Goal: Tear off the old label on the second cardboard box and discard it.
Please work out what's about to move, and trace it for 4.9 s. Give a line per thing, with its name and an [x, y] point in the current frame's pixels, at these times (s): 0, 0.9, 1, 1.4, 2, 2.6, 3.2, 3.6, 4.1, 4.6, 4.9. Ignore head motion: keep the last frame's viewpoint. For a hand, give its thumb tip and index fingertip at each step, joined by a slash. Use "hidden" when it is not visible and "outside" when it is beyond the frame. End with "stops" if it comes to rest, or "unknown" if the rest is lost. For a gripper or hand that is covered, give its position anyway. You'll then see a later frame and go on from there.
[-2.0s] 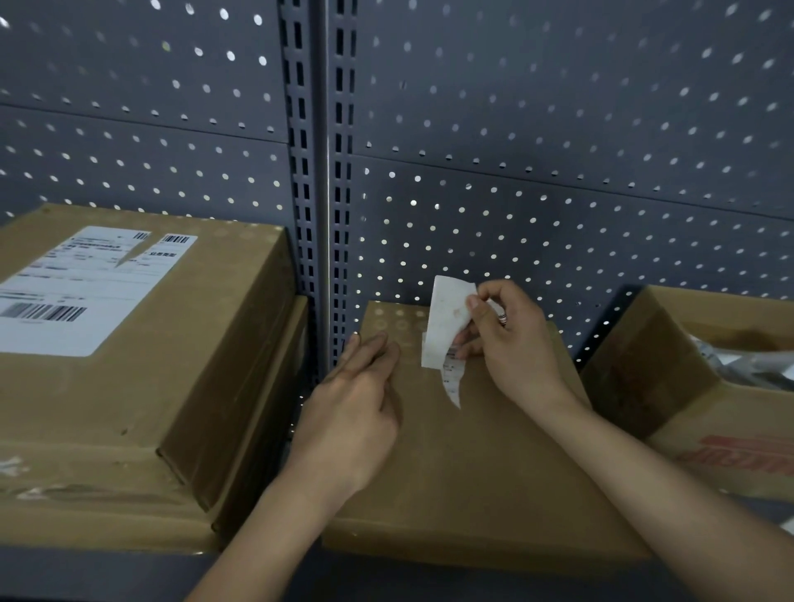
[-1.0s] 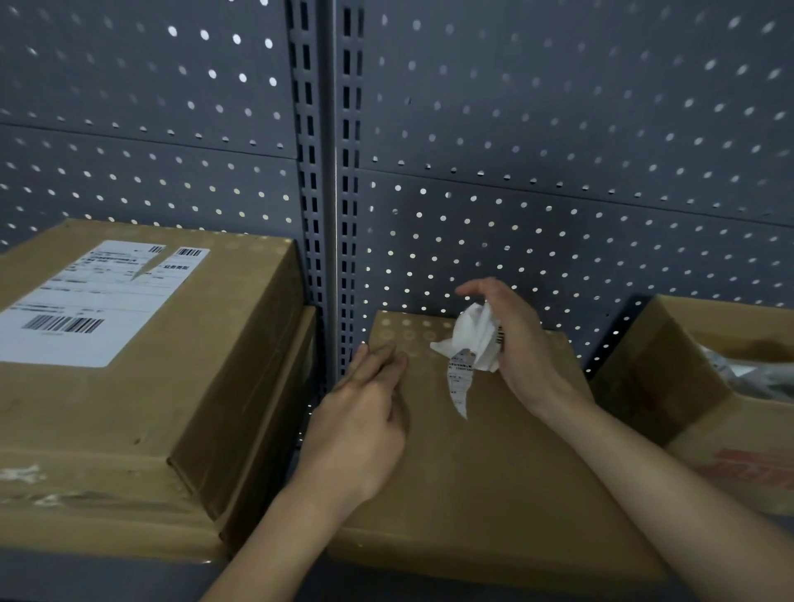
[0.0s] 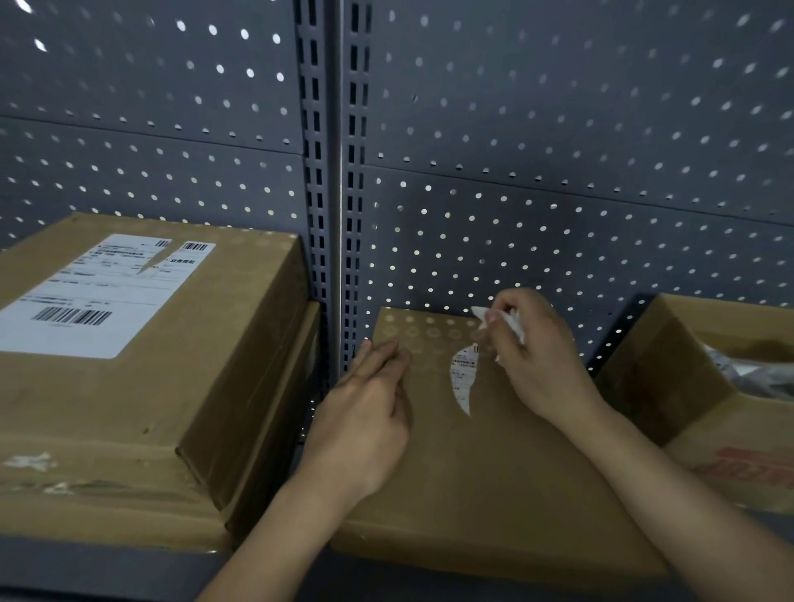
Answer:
torn old shipping label: [501, 323] [520, 334] [517, 338] [464, 374] stops
right hand: [491, 311]/[491, 321] [488, 321]/[483, 329] [490, 324]/[476, 321] [474, 341]/[468, 343] [470, 333]/[467, 339] [468, 332]/[464, 335] [465, 338]/[467, 342] [475, 337]/[470, 339] [467, 333]/[467, 340] stops

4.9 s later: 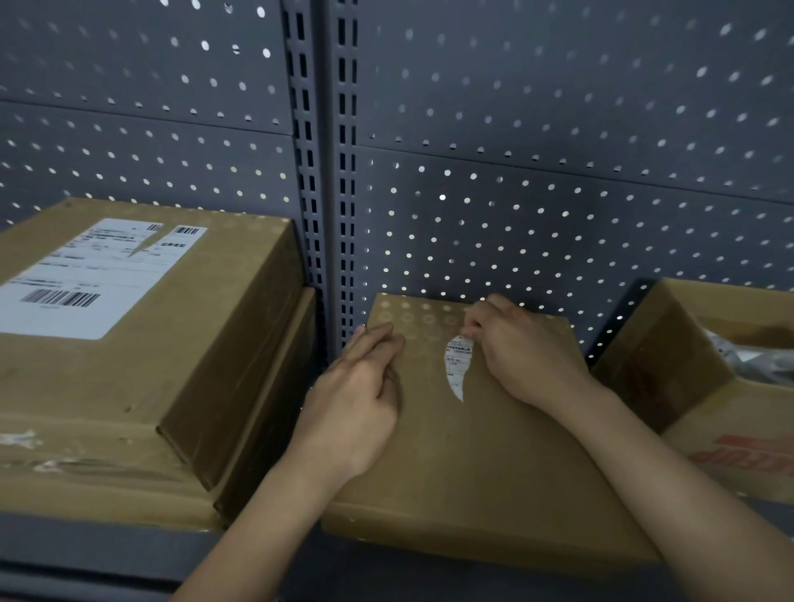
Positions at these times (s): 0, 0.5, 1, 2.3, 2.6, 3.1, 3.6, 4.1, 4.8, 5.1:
right hand: [465, 318]/[469, 325] [473, 325]/[475, 332] [493, 324]/[498, 331] [466, 324]/[466, 330] [472, 327]/[466, 337] [478, 345]/[477, 343] [471, 319]/[468, 327] [480, 321]/[471, 328] [465, 319]/[461, 326] [466, 323]/[464, 317]

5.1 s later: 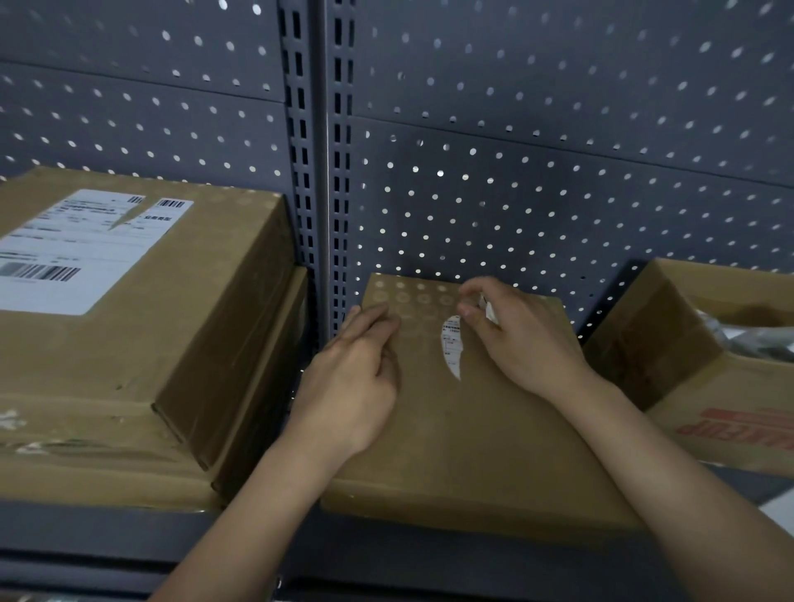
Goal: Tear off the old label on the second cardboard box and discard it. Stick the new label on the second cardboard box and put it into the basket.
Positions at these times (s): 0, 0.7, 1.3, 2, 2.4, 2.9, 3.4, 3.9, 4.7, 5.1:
torn old shipping label: [452, 344] [454, 341] [466, 339] [484, 325] [499, 345] [533, 320] [653, 333] outside outside outside
left hand: [383, 338]/[399, 298] [385, 338]/[398, 296] [386, 337]/[398, 293] [386, 339]/[400, 295] [392, 338]/[399, 293] [420, 342]/[423, 301] [526, 369]/[531, 342] [748, 472]/[735, 453] outside/[792, 556] outside/[782, 550]
right hand: [463, 302]/[460, 296] [462, 305]/[467, 315] [453, 317]/[477, 325] [438, 323]/[448, 317] [496, 274]/[485, 301] [502, 312]/[492, 302] [636, 340]/[625, 311] outside outside outside

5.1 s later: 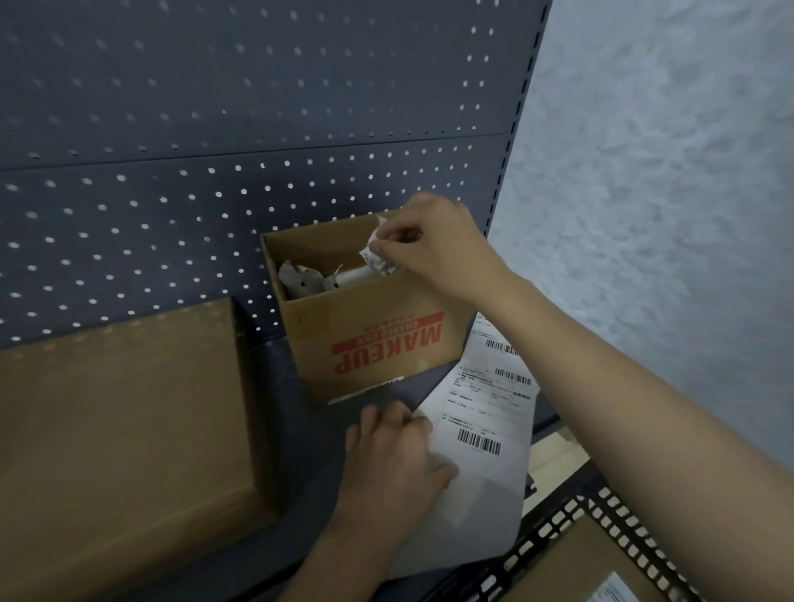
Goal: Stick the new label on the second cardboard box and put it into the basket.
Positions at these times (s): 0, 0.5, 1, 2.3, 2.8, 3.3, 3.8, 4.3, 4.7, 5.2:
new shipping label: [486, 416] [485, 409] [473, 399] [463, 398] [464, 403] [491, 407] [508, 393] [535, 374] [561, 350] [591, 311]
label backing strip: [478, 453] [477, 452] [458, 448] [445, 480] [452, 490] [466, 485] [463, 472] [463, 459] [466, 450] [470, 444]
left hand: [456, 455]/[431, 424] [472, 463]/[436, 415] [438, 452]/[424, 400] [443, 427]/[449, 430] [451, 439]/[457, 436] [438, 439]/[467, 416] [427, 436]/[447, 418] [419, 449]/[409, 463] [416, 449]/[400, 462] [421, 443]/[423, 461]
right hand: [376, 240]/[378, 242] [396, 244]/[386, 237] [398, 262]/[386, 256] [448, 418]/[436, 414] [460, 422]/[453, 428] [507, 389]/[502, 403] [541, 358]/[529, 372] [584, 334]/[570, 346] [644, 312]/[627, 316] [691, 274]/[672, 270]

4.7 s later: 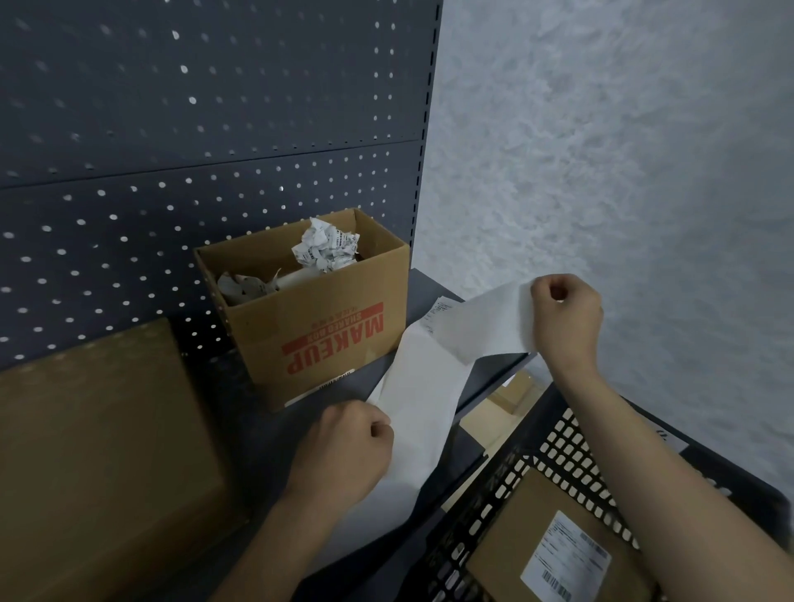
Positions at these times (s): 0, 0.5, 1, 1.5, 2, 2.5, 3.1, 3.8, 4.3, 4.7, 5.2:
new shipping label: [488, 323] [506, 285] [442, 312] [351, 355] [317, 372] [155, 409] outside outside outside outside outside
label backing strip: [418, 416] [421, 410] [414, 431] [408, 388] stops
left hand: [374, 429]/[361, 443] [379, 421]/[383, 437] [383, 392]/[390, 378] [330, 341]/[355, 352] [290, 391]/[326, 389] [80, 412]/[125, 402] outside outside outside outside outside
right hand: [544, 279]/[532, 285] [569, 243]/[557, 242] [467, 273]/[457, 277] [376, 361]/[375, 367] [344, 439]/[341, 417] [225, 369]/[228, 382] [53, 403]/[54, 416] [59, 407]/[65, 418] [42, 451]/[70, 433] [59, 453]/[81, 432] [64, 457]/[83, 434]

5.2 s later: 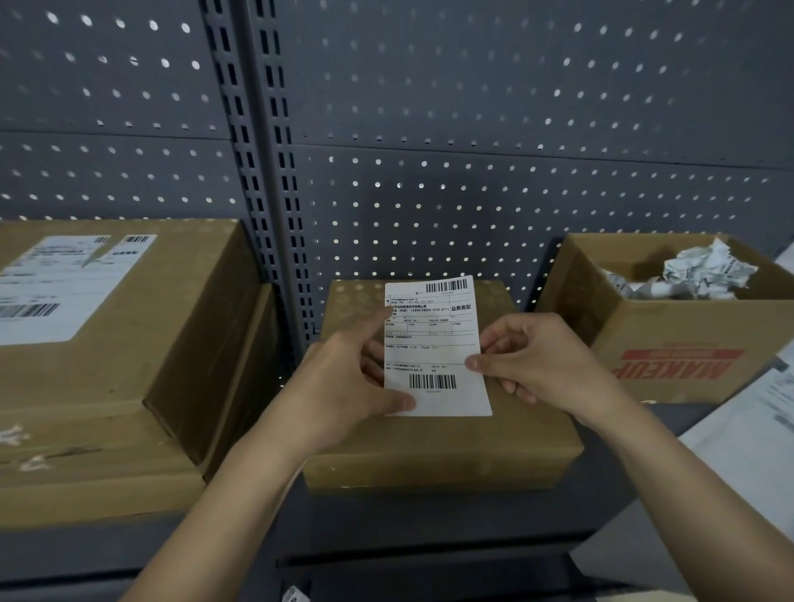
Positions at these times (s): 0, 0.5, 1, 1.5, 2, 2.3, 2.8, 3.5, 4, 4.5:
new shipping label: [434, 348] [434, 347] [430, 359] [432, 359] [433, 363] [434, 366] [433, 364] [425, 363] stops
left hand: [416, 405]/[417, 310] [416, 401]/[401, 301] [424, 402]/[416, 337] [414, 388]/[410, 342] [418, 319]/[400, 302] [409, 302]/[396, 298] [393, 307]/[398, 300] [407, 326]/[401, 293] [410, 333]/[403, 292] [413, 360]/[396, 304]
right hand: [466, 363]/[474, 351] [459, 365]/[472, 352] [436, 393]/[467, 383] [446, 390]/[476, 383] [432, 313]/[469, 321] [438, 301]/[468, 314] [443, 310]/[442, 297] [430, 339]/[419, 299] [428, 340]/[419, 298] [435, 363]/[433, 315]

